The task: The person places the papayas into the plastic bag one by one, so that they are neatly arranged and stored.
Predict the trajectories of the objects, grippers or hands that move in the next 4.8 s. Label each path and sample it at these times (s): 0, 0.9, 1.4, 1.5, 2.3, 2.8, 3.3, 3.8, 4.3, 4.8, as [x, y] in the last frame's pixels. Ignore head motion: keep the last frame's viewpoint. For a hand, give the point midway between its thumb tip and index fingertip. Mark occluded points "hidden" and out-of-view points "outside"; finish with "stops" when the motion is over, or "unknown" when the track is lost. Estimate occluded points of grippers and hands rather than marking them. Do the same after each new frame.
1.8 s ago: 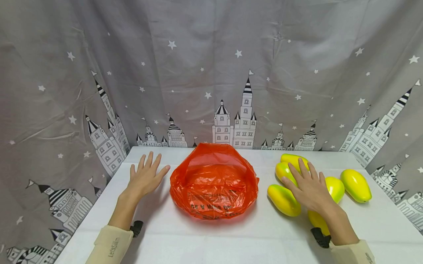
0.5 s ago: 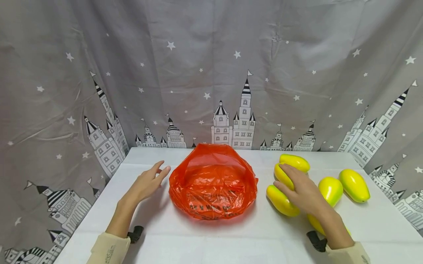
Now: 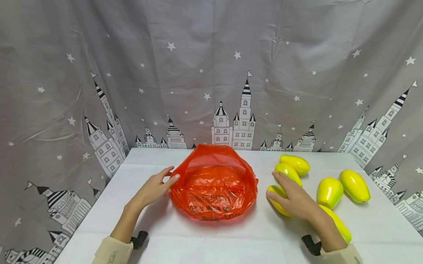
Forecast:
yellow-green papaya: [279, 200] [280, 198] [280, 198] [280, 198] [279, 198] [277, 190] [263, 176] [234, 168] [215, 163] [204, 164]
right hand: [261, 181] [267, 194] [266, 194] [266, 194] [267, 195] [266, 186] [253, 176] [225, 169] [207, 164] [199, 163]

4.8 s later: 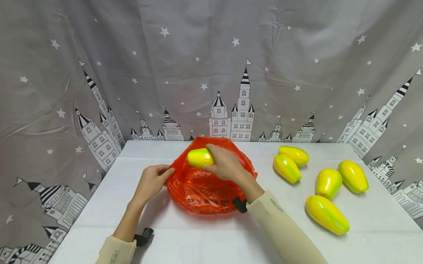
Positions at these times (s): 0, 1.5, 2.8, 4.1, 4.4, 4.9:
right hand: [196, 157] [194, 161] [192, 158] [204, 154] [210, 157] [221, 159]

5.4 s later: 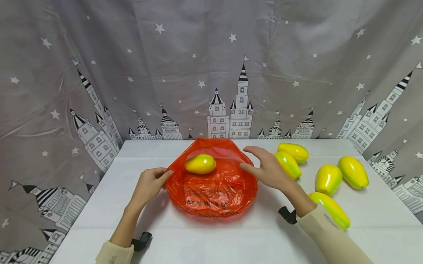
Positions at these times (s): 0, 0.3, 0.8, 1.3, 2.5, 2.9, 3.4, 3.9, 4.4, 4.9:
right hand: [234, 157] [244, 159] [259, 159] [268, 158] [273, 158] [274, 160] [273, 161] [272, 162] [273, 161] [274, 155]

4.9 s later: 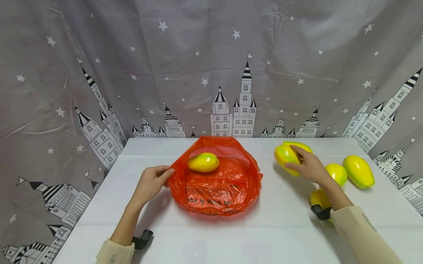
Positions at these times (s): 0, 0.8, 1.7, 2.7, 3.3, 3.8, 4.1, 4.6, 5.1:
yellow-green papaya: [288, 160] [270, 158] [236, 163] [202, 168] [199, 169] [201, 171] [199, 172] stops
right hand: [278, 154] [259, 153] [226, 159] [191, 166] [189, 167] [191, 168] [190, 169] stops

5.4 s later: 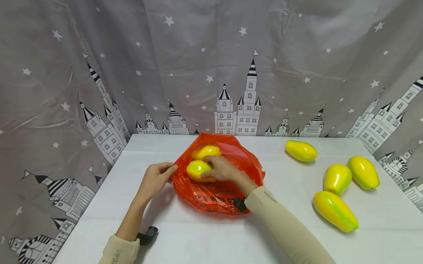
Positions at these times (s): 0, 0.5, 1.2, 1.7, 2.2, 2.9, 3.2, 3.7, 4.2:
right hand: [192, 169] [193, 166] [204, 162] [216, 161] [234, 167] [258, 175] [268, 177] [282, 182] [297, 186]

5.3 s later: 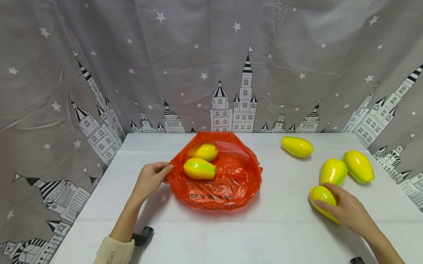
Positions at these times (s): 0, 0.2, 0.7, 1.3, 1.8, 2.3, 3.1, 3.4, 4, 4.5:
yellow-green papaya: [327, 204] [327, 204] [326, 204] [327, 206] [327, 207] [326, 206] [316, 197] [311, 190] [293, 179] [282, 173]
right hand: [309, 192] [310, 192] [310, 192] [310, 195] [312, 196] [312, 194] [304, 186] [299, 180] [283, 172] [271, 166]

